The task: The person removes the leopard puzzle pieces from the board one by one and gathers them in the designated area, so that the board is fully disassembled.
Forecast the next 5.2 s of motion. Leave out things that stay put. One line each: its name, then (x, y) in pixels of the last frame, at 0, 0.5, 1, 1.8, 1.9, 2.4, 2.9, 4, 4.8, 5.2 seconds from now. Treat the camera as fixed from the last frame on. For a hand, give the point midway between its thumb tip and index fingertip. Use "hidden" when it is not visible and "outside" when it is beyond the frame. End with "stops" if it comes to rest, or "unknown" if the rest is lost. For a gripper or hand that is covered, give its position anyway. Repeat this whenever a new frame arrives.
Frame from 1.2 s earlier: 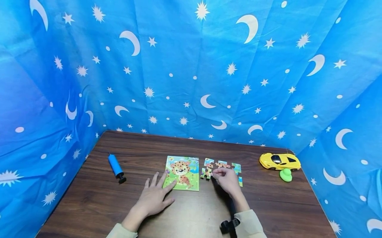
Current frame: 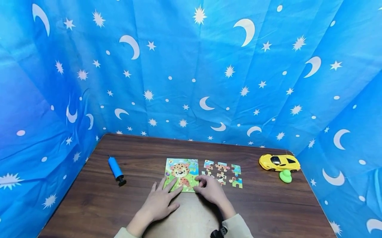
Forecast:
green puzzle corner piece: (193, 185) (194, 185) (194, 185) (201, 185) (206, 186) (234, 192) (238, 196) stops
right hand: (197, 183) (196, 184) (197, 184) (208, 182) (214, 183) (240, 189) (245, 193) (207, 184) (189, 186) (188, 184)

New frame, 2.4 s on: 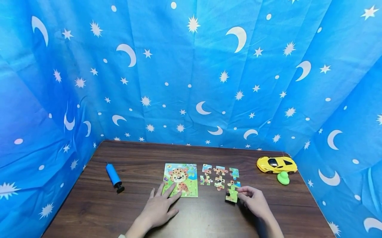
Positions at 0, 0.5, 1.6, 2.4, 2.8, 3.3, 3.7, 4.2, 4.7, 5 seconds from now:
puzzle piece with leopard body: (183, 190) (183, 190) (183, 190) (183, 190) (183, 190) (180, 189) (181, 189) (181, 189) (197, 189) (211, 190)
right hand: (239, 192) (243, 196) (205, 188) (187, 190) (186, 189) (186, 190) (186, 188) (188, 185) (205, 185) (219, 187)

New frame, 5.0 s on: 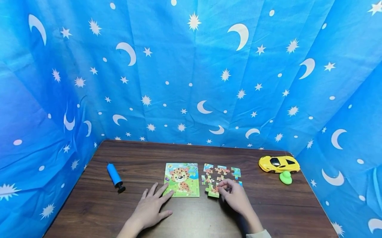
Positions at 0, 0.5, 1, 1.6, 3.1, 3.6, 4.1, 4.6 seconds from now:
puzzle piece with leopard body: (213, 190) (221, 196) (220, 197) hidden (221, 197) (221, 197) (221, 197) hidden
grassy green puzzle corner piece: (171, 190) (171, 190) (171, 190) (171, 190) (170, 188) (170, 187) (180, 186) (201, 187)
right hand: (220, 187) (228, 192) (229, 190) (212, 187) (177, 189) (178, 184) (186, 181) (207, 183)

